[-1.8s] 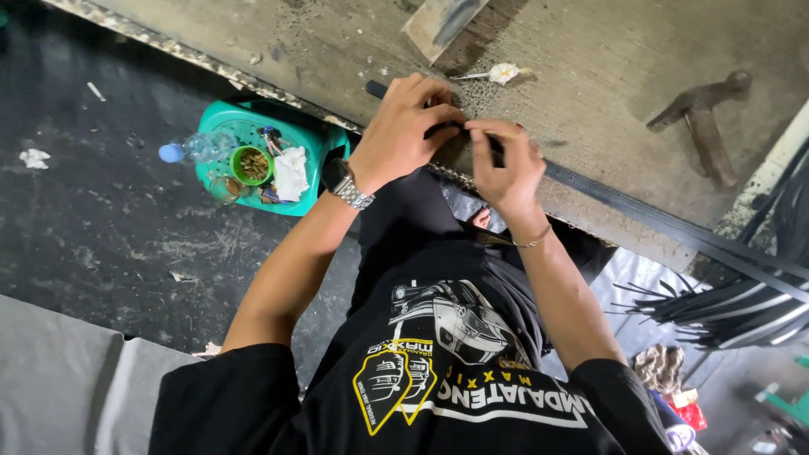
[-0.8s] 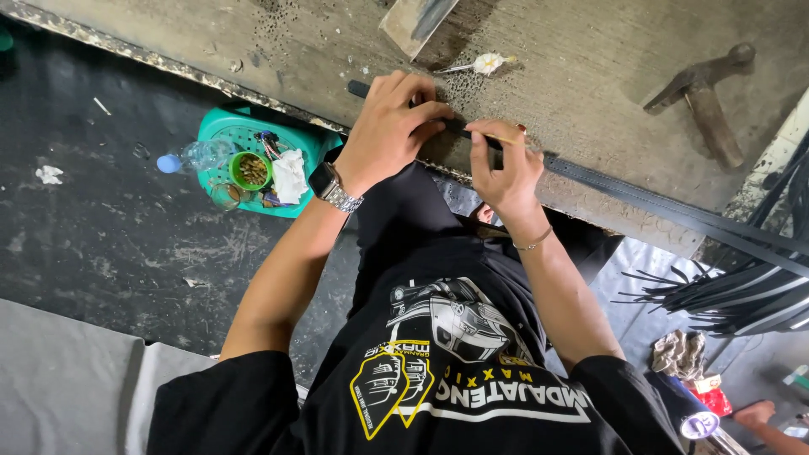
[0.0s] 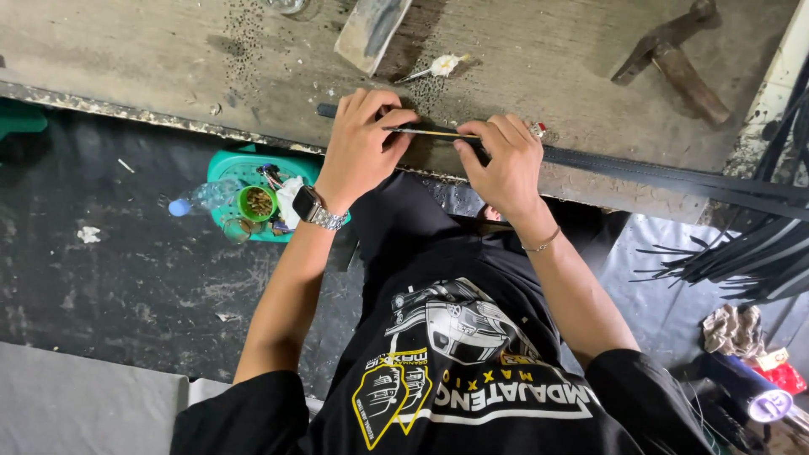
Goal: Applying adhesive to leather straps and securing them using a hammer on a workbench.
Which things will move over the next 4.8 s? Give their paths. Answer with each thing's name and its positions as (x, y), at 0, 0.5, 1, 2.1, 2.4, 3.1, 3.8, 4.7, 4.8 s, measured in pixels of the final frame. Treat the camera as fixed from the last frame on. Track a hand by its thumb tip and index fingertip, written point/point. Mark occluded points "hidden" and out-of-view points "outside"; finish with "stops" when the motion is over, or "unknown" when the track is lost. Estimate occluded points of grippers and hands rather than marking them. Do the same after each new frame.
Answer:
thin wooden-handled brush: (440, 133) (448, 126) (530, 127) (540, 130) (520, 140) (559, 129) (581, 131) (605, 142) (611, 142)
black leather strap: (569, 161) (573, 161) (564, 163) (568, 162) (570, 162) (584, 163) (604, 167) (614, 170) (615, 171)
left hand: (410, 125)/(412, 123) (443, 133)/(441, 130) (448, 132)/(441, 128) (445, 130)/(447, 130) (448, 133)/(451, 129) (469, 132)/(467, 132) (490, 141)/(486, 137) (497, 143)/(496, 139) (496, 143)/(495, 138)
right hand: (455, 140)/(462, 132) (454, 141)/(464, 129) (479, 127)/(467, 134) (491, 130)/(480, 141) (478, 133)/(476, 142) (507, 130)/(497, 143) (529, 129)/(515, 141) (554, 136)/(534, 150) (557, 137)/(538, 149)

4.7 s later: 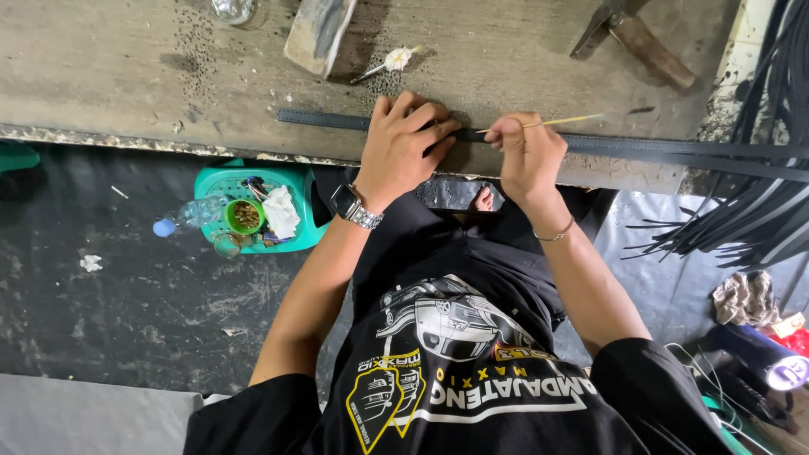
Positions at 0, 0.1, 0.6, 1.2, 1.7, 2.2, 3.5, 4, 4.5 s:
thin wooden-handled brush: (564, 120) (570, 120) (570, 127) (553, 133) (525, 135) (584, 162) (529, 127) (563, 134) (590, 128)
black leather strap: (575, 148) (577, 148) (581, 148) (577, 147) (575, 148) (581, 149) (592, 155) (629, 163) (620, 159)
left hand: (457, 132)/(456, 128) (457, 132)/(454, 127) (475, 135)/(474, 128) (473, 138)/(473, 129) (472, 138)/(471, 130) (482, 138)/(478, 131) (420, 138)/(421, 131) (414, 134)/(420, 122) (438, 141)/(444, 127)
right hand: (512, 119)/(497, 135) (515, 120)/(500, 134) (518, 124)/(500, 137) (501, 129)/(490, 139) (482, 130)/(481, 138) (575, 149)/(552, 139) (538, 153)/(544, 141) (574, 155)/(581, 146) (591, 166)/(612, 135)

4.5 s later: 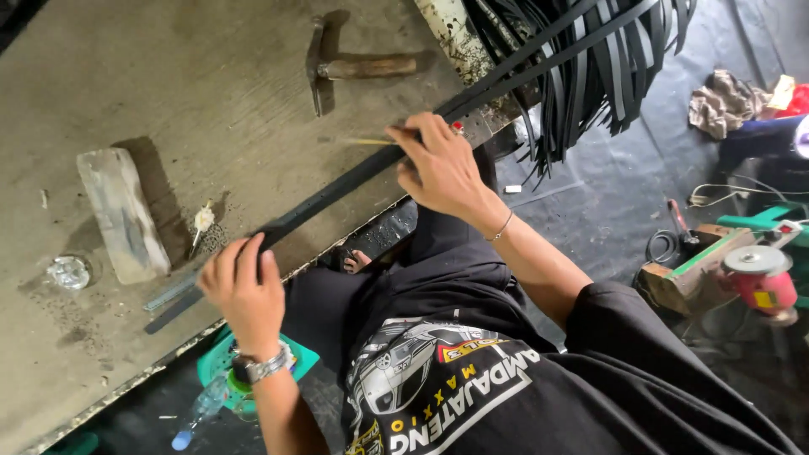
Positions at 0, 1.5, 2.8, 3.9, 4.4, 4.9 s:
thin wooden-handled brush: (375, 142) (217, 208) (79, 277) stops
black leather strap: (411, 148) (317, 209) (346, 175) (452, 100) (256, 102) (228, 119)
left hand: (265, 248)/(261, 235) (222, 232)/(214, 233) (294, 211)/(296, 203) (419, 145)/(408, 135) (297, 177)/(288, 174) (285, 172)/(287, 186)
right hand: (401, 166)/(389, 137) (213, 204)/(213, 200) (331, 185)/(322, 182) outside unknown

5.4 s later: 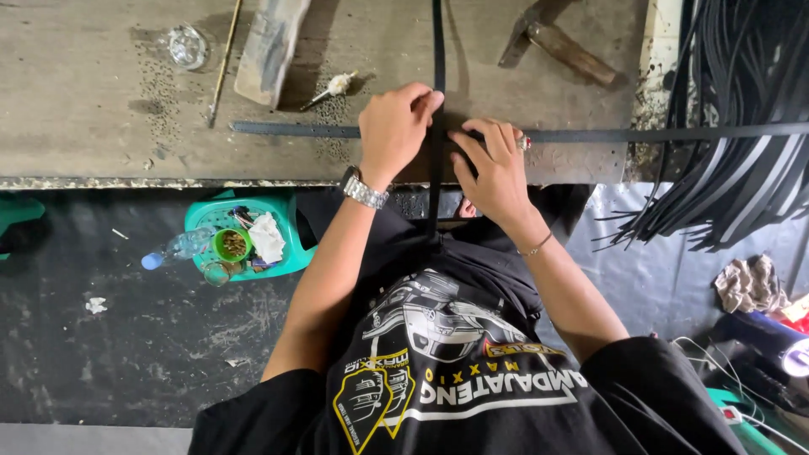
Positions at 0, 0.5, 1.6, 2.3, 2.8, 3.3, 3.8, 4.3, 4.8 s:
black leather strap: (439, 51) (441, 57) (441, 73) stops
black leather strap: (556, 135) (554, 140) (548, 135) (543, 117) stops
left hand: (438, 91)/(433, 112) (441, 95)/(433, 101) (422, 138)/(423, 130) (413, 122)/(429, 120) (419, 121)/(427, 118) (438, 145)/(439, 138) (440, 121)/(435, 119) (439, 118)/(429, 97) (346, 86)/(334, 81)
right hand: (456, 149)/(454, 135) (437, 170)/(443, 139) (452, 154)/(444, 123) (433, 172)/(434, 127) (432, 173)/(434, 119) (436, 150)/(444, 101) (432, 174)/(446, 111) (429, 169)/(442, 108) (428, 162)/(440, 106)

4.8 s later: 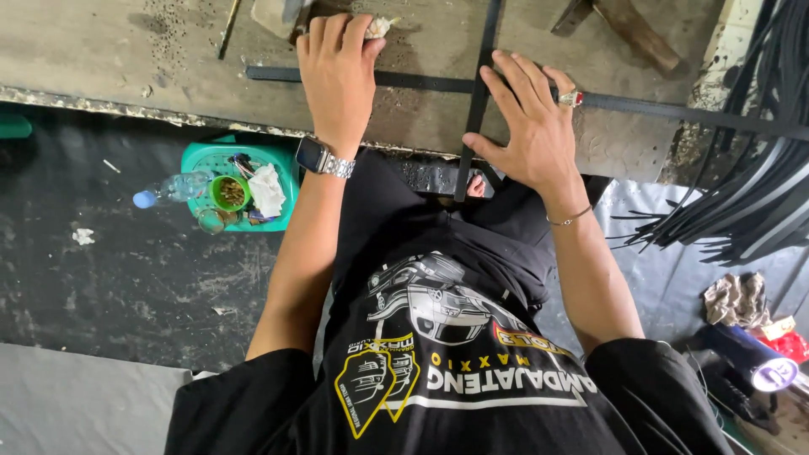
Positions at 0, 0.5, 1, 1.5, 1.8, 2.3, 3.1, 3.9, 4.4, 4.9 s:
metal punch with white wrapping: (377, 27) (467, 67) (478, 89) (471, 87) (474, 87) (478, 90) (477, 85) (477, 87) (466, 80) (474, 82)
left hand: (381, 33)/(369, 25) (472, 84)/(470, 54) (483, 103)/(473, 73) (483, 101)/(469, 74) (486, 107)/(481, 70) (487, 107)/(481, 73) (481, 101)/(474, 69) (484, 101)/(477, 73) (479, 93)/(464, 70) (485, 98)/(472, 70)
right hand: (459, 133)/(483, 71) (459, 140)/(487, 73) (461, 144)/(490, 77) (462, 145)/(488, 80) stops

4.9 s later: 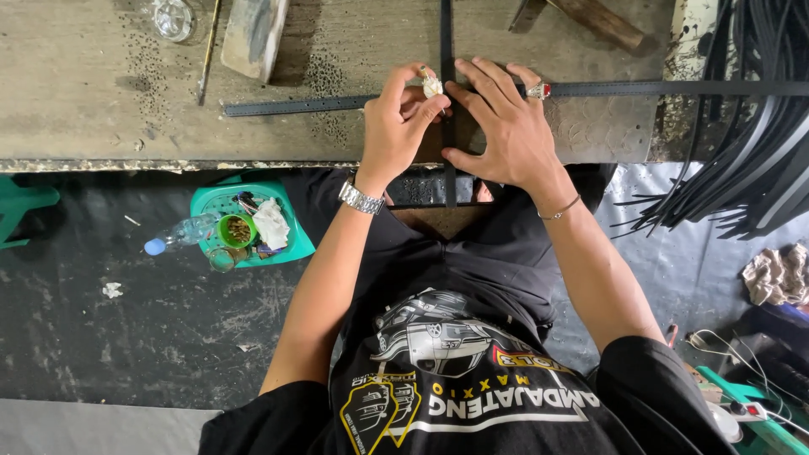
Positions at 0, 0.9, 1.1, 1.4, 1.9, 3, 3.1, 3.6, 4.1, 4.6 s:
metal punch with white wrapping: (432, 87) (437, 91) (437, 92) (438, 92) (435, 92) (439, 94) (435, 91) (427, 86) (432, 86) (448, 104)
left hand: (446, 101)/(432, 77) (448, 104)/(436, 75) (449, 105)/(438, 75) (451, 108)/(438, 76) (449, 106)/(434, 75) (451, 108)/(439, 78) (444, 103)/(433, 77) (437, 98)/(422, 75) (445, 101)/(430, 76) (451, 117)/(453, 96)

